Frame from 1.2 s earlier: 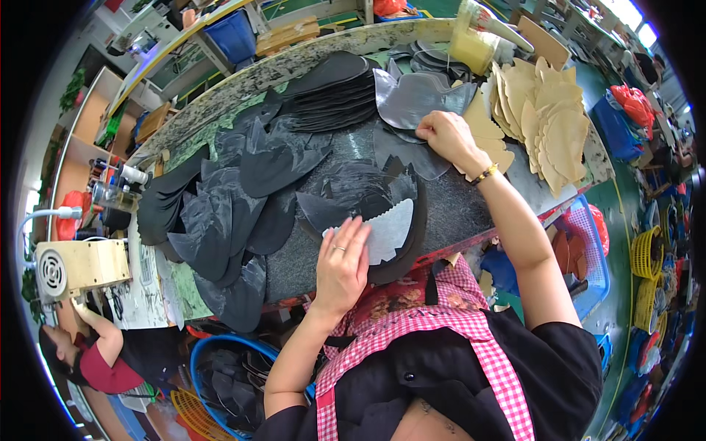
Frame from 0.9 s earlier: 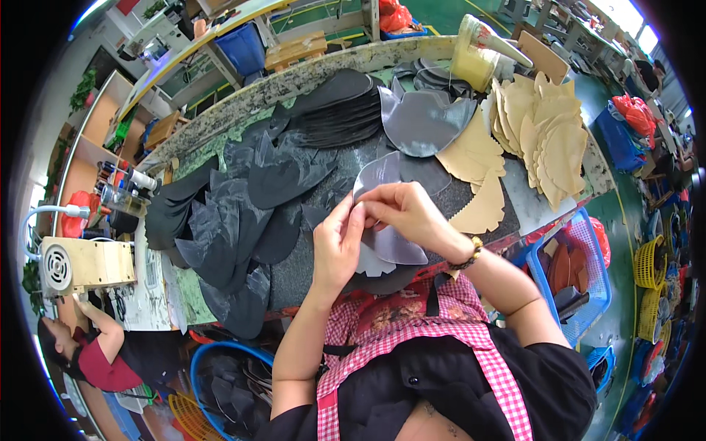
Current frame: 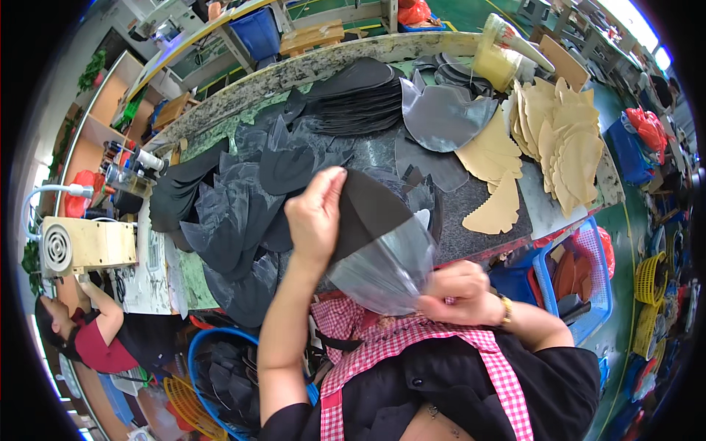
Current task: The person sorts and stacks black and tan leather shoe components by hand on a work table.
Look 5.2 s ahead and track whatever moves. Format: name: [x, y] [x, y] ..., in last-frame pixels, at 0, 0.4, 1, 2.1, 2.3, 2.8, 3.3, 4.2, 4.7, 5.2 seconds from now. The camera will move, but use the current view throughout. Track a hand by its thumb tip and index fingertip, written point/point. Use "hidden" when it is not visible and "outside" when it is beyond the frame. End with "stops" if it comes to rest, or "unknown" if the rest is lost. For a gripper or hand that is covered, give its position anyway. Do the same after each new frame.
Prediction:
dark leather toe piece: [373, 226] [428, 237] [389, 273] [371, 222] [376, 217] [375, 199] hidden hidden hidden hidden
clear plastic backing film: [386, 270] [476, 309] stops
black glue-coated leather piece: [403, 193] [403, 193] [403, 193] hidden hidden [366, 203] [241, 217] stops
tan serrated backing piece: [496, 209] [496, 209] [496, 209] [496, 209] [496, 209] [492, 216] [420, 226] [431, 233] [277, 199] [313, 189]
white serrated reinforcement piece: hidden hidden hidden hidden hidden hidden hidden [424, 229] [374, 249] [370, 248]
left hand: [344, 174]/[341, 168] [453, 291]/[456, 270] [352, 259]/[341, 255] [330, 218]/[321, 210] [329, 215]/[328, 190] [379, 249]/[380, 231] [402, 209]/[400, 193] [432, 278]/[422, 240] [335, 217]/[334, 213] [350, 215]/[345, 213]
right hand: [421, 295]/[438, 299] [480, 219]/[438, 222] [441, 248]/[438, 238] [371, 294]/[352, 239] [384, 270]/[374, 224] [489, 230]/[489, 207] [417, 220]/[422, 198] [464, 276]/[439, 234] [398, 243]/[401, 226] [391, 252]/[401, 238]

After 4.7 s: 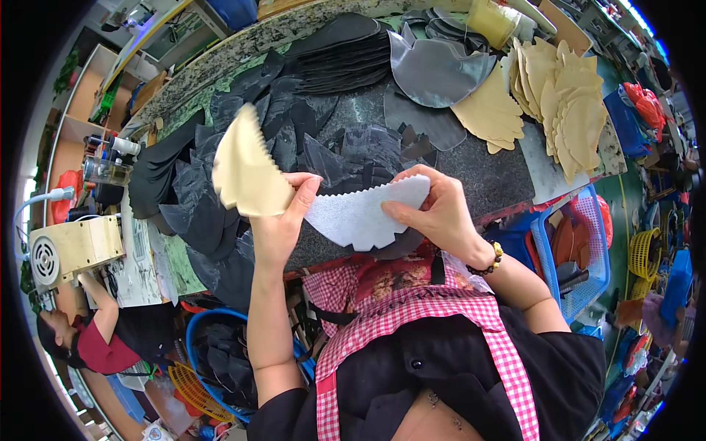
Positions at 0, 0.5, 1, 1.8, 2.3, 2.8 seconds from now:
tan serrated backing piece: [248, 171] [292, 155] [348, 190] [337, 197] [355, 199] [361, 192]
white serrated reinforcement piece: [362, 215] [358, 213] [375, 217] [383, 209] [387, 182] [386, 191]
left hand: [317, 183]/[316, 180] [335, 180]/[329, 178] [328, 183]/[326, 179] [298, 170]/[309, 177] [356, 212]/[343, 173] [349, 210]/[348, 196]
right hand: [388, 209]/[390, 189] [381, 217]/[392, 202] [382, 238]/[392, 188] [392, 211]/[385, 174] [389, 220]/[377, 209] [423, 109]/[423, 105]

